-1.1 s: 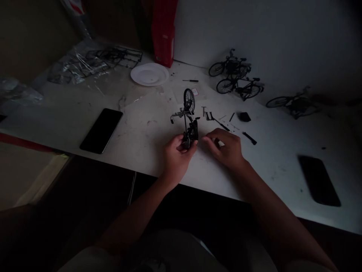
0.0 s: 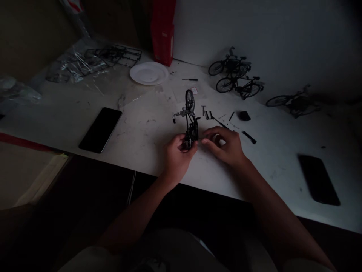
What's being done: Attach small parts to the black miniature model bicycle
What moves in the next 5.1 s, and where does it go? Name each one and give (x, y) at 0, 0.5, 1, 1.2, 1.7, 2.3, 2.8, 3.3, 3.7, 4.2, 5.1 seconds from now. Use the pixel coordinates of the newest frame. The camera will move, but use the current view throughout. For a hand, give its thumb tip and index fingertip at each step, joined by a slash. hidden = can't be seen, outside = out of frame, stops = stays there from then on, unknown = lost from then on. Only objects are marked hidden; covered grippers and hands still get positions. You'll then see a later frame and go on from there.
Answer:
left hand: (198, 142)/(192, 138) (200, 143)/(193, 139) (198, 142)/(192, 139) (199, 143)/(193, 138) (198, 141)/(191, 138) (199, 142)/(192, 139) (200, 143)/(192, 139) (199, 140)/(191, 137) (202, 141)/(193, 137) (201, 145)/(193, 139) (199, 142)/(188, 128)
right hand: (204, 140)/(204, 137) (205, 135)/(211, 149) (202, 137)/(203, 141) (204, 135)/(211, 150) (204, 137)/(205, 140) (202, 138)/(204, 137) (202, 137)/(207, 146) (203, 139)/(202, 139) (203, 140)/(200, 139) (203, 137)/(208, 147) (204, 139)/(203, 141)

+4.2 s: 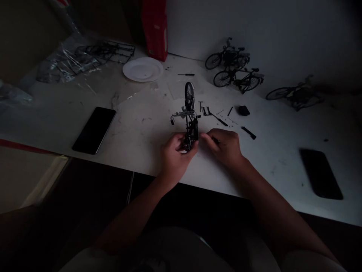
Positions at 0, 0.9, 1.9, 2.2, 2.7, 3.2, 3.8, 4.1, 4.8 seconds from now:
black miniature model bicycle: (189, 120) (185, 118) (187, 118) (190, 118) (182, 118) (183, 119) (182, 118) (182, 118) (188, 115)
small thin black rod part: hidden hidden hidden hidden hidden (197, 136) (196, 137) (199, 137) (207, 135)
left hand: (198, 142)/(190, 136) (196, 139)/(184, 126) (196, 141)/(189, 124) (198, 142)/(191, 125) (195, 139)/(186, 123) (196, 141)/(185, 121) (197, 140)/(188, 123) (199, 139)/(186, 121) (199, 143)/(189, 120)
right hand: (199, 134)/(206, 144) (201, 136)/(200, 138) (200, 136)/(203, 143) (207, 134)/(205, 146) (199, 137)/(200, 137) (198, 135)/(200, 134) (198, 138)/(198, 137) (204, 138)/(198, 136) (211, 138)/(209, 132)

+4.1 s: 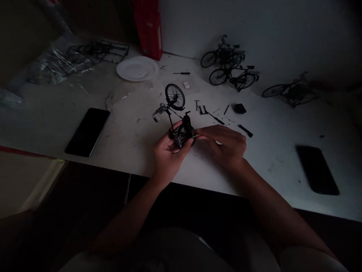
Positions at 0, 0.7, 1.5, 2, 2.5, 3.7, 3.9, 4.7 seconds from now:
black miniature model bicycle: (178, 117) (184, 114) (184, 112) (180, 112) (183, 114) (174, 116) (177, 116) (216, 100)
small thin black rod part: (196, 136) (203, 134) hidden hidden hidden (212, 168) (216, 163) (231, 141)
left hand: (195, 139)/(182, 120) (195, 142)/(185, 119) (196, 140)/(186, 119) (195, 139)/(184, 119) (194, 142)/(185, 123) (188, 134)/(177, 118) (191, 135)/(179, 119) (222, 126)/(215, 104)
right hand: (200, 137)/(194, 135) (207, 137)/(204, 131) (204, 144)/(198, 138) (205, 144)/(198, 134) (197, 147)/(202, 145) (206, 134)/(206, 135) (212, 173)/(216, 161) (235, 143)/(230, 140)

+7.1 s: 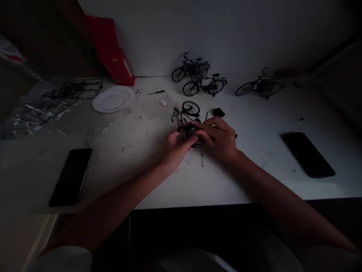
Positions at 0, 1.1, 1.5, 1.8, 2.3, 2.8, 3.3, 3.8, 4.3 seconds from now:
right hand: (197, 131)/(193, 124) (200, 133)/(205, 136) (198, 134)/(213, 141) (199, 131)/(199, 133) (200, 131)/(201, 132) (201, 132)/(200, 131) (202, 132)/(204, 134) (197, 129)/(205, 137) (198, 135)/(198, 137)

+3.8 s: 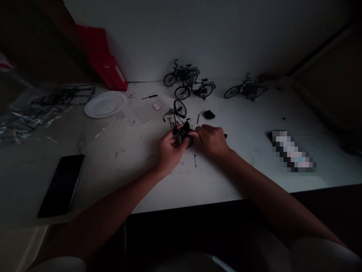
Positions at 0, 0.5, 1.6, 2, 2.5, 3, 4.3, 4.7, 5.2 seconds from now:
black miniature model bicycle: (180, 125) (178, 124) (180, 123) (179, 123) (177, 123) (176, 118) (180, 118) (177, 119) (182, 119)
right hand: (189, 131)/(197, 139) (190, 137)/(190, 138) (190, 133)/(190, 136) (195, 131)/(186, 126) (192, 132)/(189, 130) (192, 133)/(193, 133) (198, 124)/(208, 137) (194, 133)/(193, 133) (197, 130)/(199, 139)

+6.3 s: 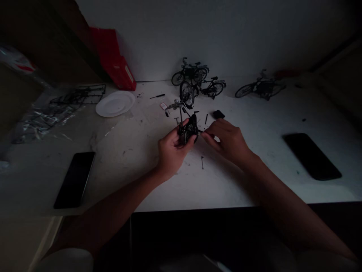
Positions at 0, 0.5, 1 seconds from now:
black miniature model bicycle: (187, 116) (189, 113) (194, 110)
left hand: (197, 137)/(188, 119) (195, 138)/(188, 119) (194, 138)/(196, 120)

